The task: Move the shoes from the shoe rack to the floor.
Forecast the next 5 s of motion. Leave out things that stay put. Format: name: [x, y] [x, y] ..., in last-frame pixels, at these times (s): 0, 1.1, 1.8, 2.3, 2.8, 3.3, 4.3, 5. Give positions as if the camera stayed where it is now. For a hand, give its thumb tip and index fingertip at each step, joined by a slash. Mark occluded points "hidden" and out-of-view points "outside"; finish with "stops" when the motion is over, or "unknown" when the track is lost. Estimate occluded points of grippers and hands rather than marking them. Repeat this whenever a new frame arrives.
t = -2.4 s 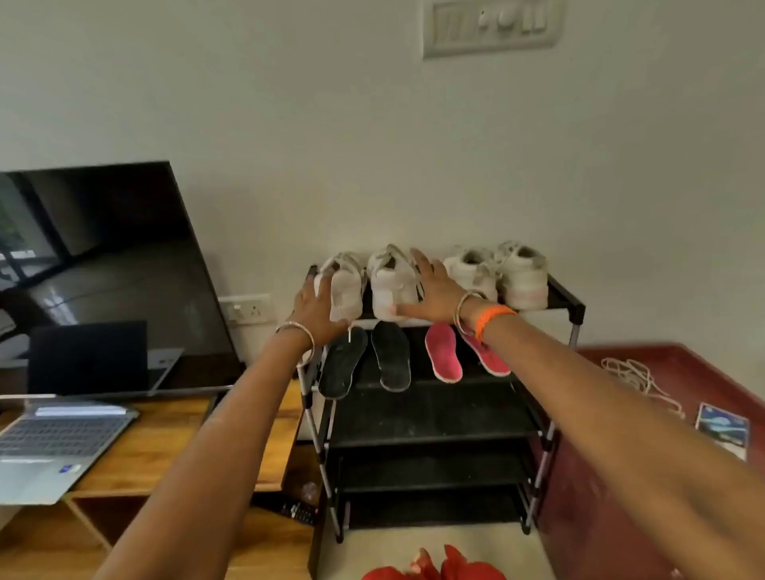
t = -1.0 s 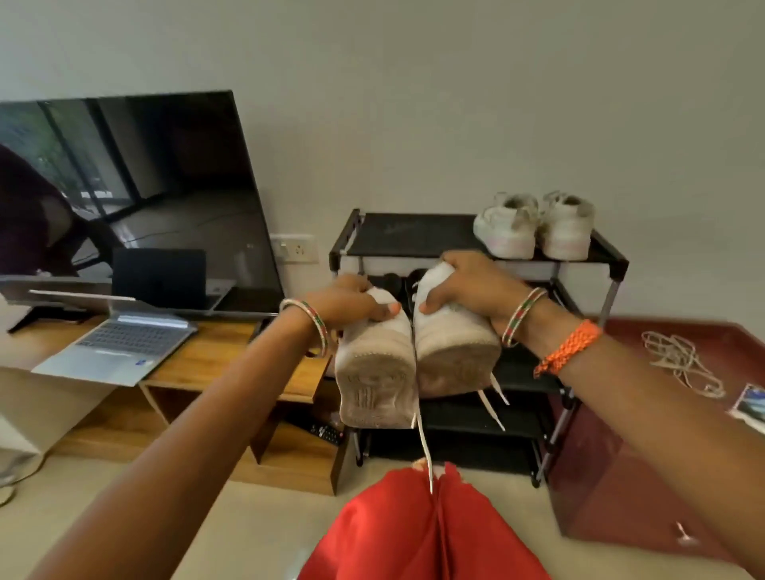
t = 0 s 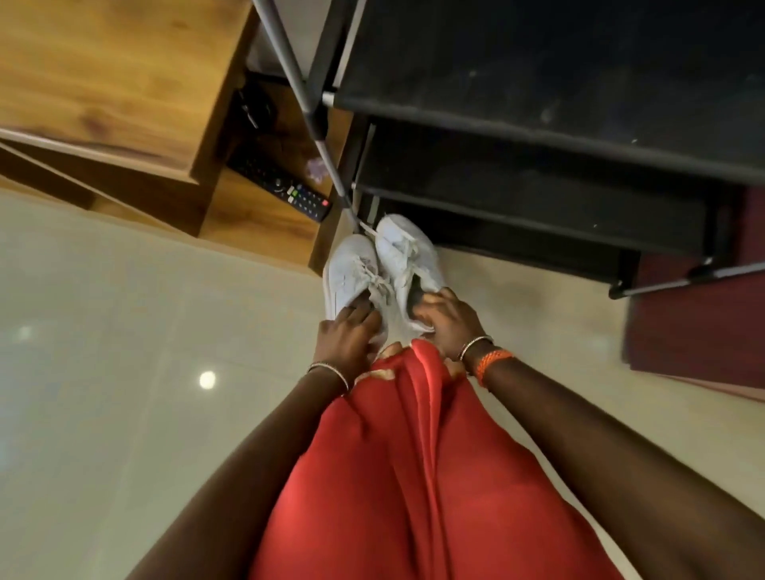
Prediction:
white sneaker with pink heel stripe: hidden hidden hidden hidden hidden hidden [502, 327] [472, 263]
white sneaker with pink heel stripe: hidden hidden hidden hidden hidden hidden [565, 356] [530, 267]
left hand: [373, 344]/[373, 322] [397, 268]/[412, 256] unknown
right hand: [420, 341]/[415, 323] [491, 329]/[482, 317] unknown

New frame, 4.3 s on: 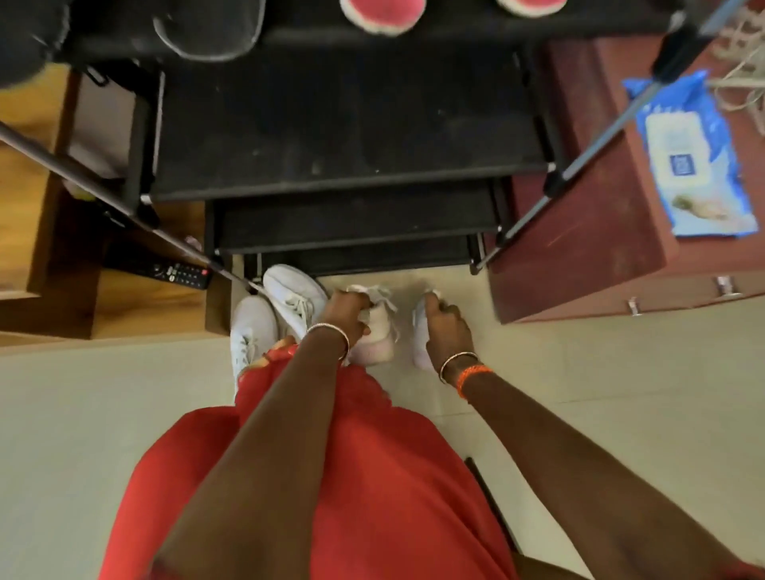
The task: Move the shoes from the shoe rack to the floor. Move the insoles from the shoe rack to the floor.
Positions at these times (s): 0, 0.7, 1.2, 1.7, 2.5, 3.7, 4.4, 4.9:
white sneaker with pink heel stripe: [371, 325] [344, 282] [351, 289] stops
white sneaker with pink heel stripe: [426, 331] [389, 270] [394, 282] stops
black insole: [26, 36] [26, 36] [26, 36] [26, 36] [145, 146] [443, 293] [441, 309] [441, 309]
left hand: [367, 327]/[372, 301] [351, 314]/[354, 296] [361, 269]/[368, 255] outside [102, 153]/[80, 142] [420, 310]/[426, 289] [319, 225]/[355, 188] [150, 141]/outside
right hand: [442, 335]/[432, 296] [415, 324]/[397, 307] [398, 292]/[387, 288] [198, 120]/[142, 45] [302, 270]/[296, 274] [464, 347]/[462, 344] [434, 260]/[412, 251] outside/[183, 62]

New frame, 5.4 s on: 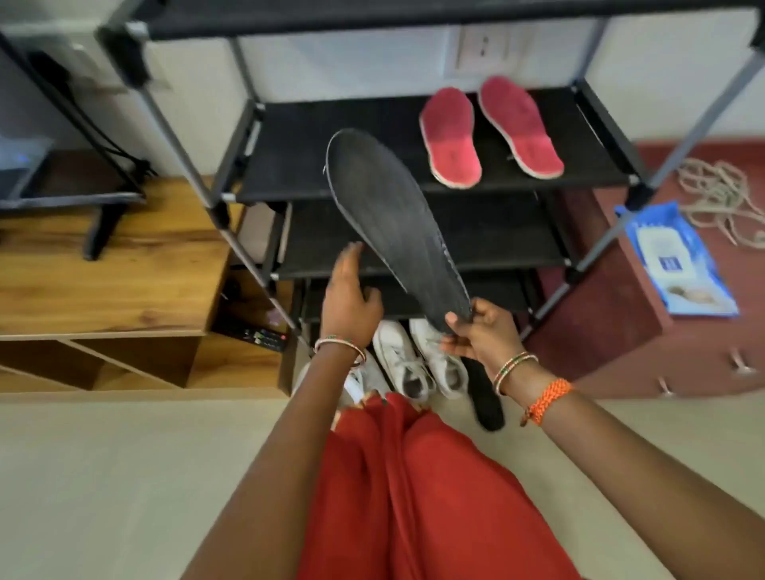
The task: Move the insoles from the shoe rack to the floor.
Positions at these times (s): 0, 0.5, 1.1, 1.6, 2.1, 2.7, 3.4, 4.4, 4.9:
black insole: [397, 227] [529, 384] [509, 383] [517, 385] stops
pink insole: [451, 138] [451, 138] [451, 138] [451, 138] [451, 138] [449, 136] [524, 212] [573, 443] [573, 443]
left hand: [372, 290]/[366, 248] [486, 378]/[486, 345] [453, 397]/[472, 367] [462, 376]/[471, 350] [409, 220]/[418, 175] [424, 236]/[413, 172] [511, 293]/[516, 282] [527, 401]/[532, 399] [544, 252]/[566, 237]
right hand: [446, 319]/[448, 314] [563, 434]/[560, 431] [528, 432]/[544, 444] [517, 396]/[509, 388] [497, 240]/[490, 205] [477, 184]/[446, 163] [540, 251]/[536, 247] [577, 465]/[582, 460] [595, 316]/[575, 308]

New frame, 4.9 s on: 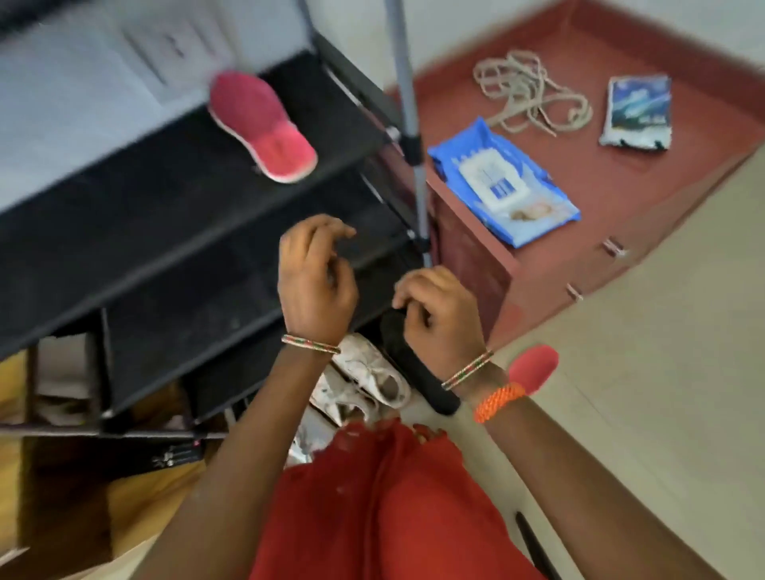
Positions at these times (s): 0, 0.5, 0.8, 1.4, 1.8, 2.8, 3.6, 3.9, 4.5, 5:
black insole: [418, 365] [418, 365] [418, 365] [418, 365] [418, 365] [418, 365] [418, 365] [418, 365] [418, 365] [434, 358]
pink insole: [262, 126] [245, 119] [289, 135] [535, 386] [573, 394] [557, 395] stops
blue wet wipes pack: [502, 184] [502, 184] [502, 184] [502, 184] [502, 184] [502, 184] [537, 177] [538, 188] stops
left hand: [330, 261]/[346, 231] [243, 183]/[233, 178] [241, 193]/[222, 176] [495, 399]/[498, 394] [493, 387]/[509, 378] [453, 286]/[473, 243] [473, 236]/[470, 199] [425, 269]/[434, 232] [380, 351]/[376, 320] [386, 352]/[386, 330]
right hand: [421, 300]/[398, 301] [271, 149]/[301, 84] [345, 202]/[344, 165] [561, 433]/[566, 431] [553, 417]/[553, 430] [595, 230]/[599, 248] [538, 220]/[546, 187] [517, 244]/[508, 219] [441, 381]/[449, 358] [457, 382]/[467, 364]

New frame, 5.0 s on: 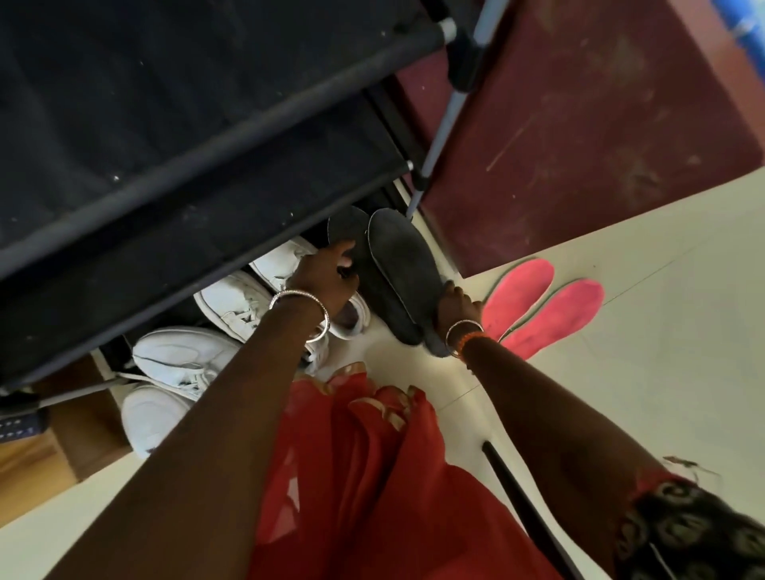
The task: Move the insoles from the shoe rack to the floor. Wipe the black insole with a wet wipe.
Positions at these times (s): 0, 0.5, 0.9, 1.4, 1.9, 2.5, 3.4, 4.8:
black insole: [409, 277] [425, 277] [469, 240] hidden hidden hidden outside outside
blue wet wipes pack: [744, 26] [744, 26] [744, 26] [744, 26] [744, 26] [744, 26] outside [688, 45]
left hand: [353, 276]/[352, 241] [375, 290]/[369, 256] [363, 483]/[302, 381] unknown
right hand: [437, 310]/[451, 286] [471, 316]/[465, 313] [600, 405]/[579, 386] unknown

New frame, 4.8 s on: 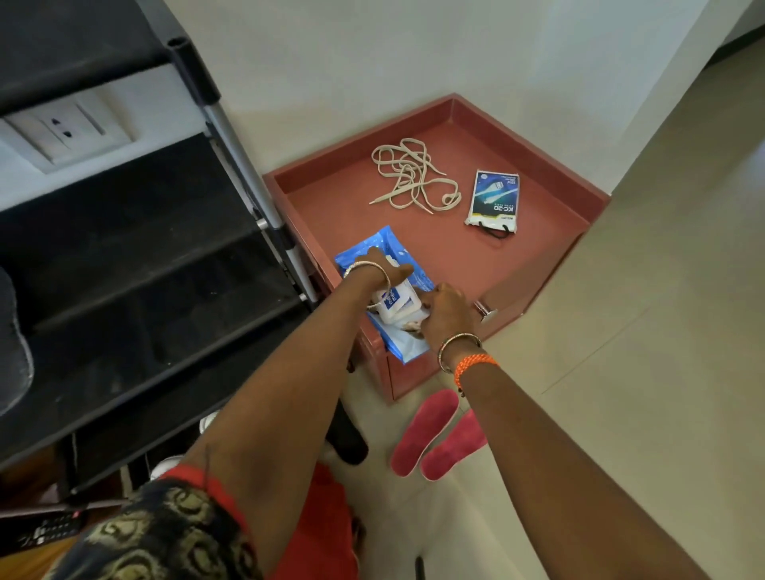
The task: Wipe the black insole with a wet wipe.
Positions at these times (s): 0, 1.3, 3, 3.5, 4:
blue wet wipes pack: [390, 294] [399, 279] hidden hidden [367, 259]
left hand: [410, 266]/[379, 260] [354, 264]/[352, 267] unknown
right hand: [421, 310]/[413, 291] [407, 268]/[409, 270] unknown

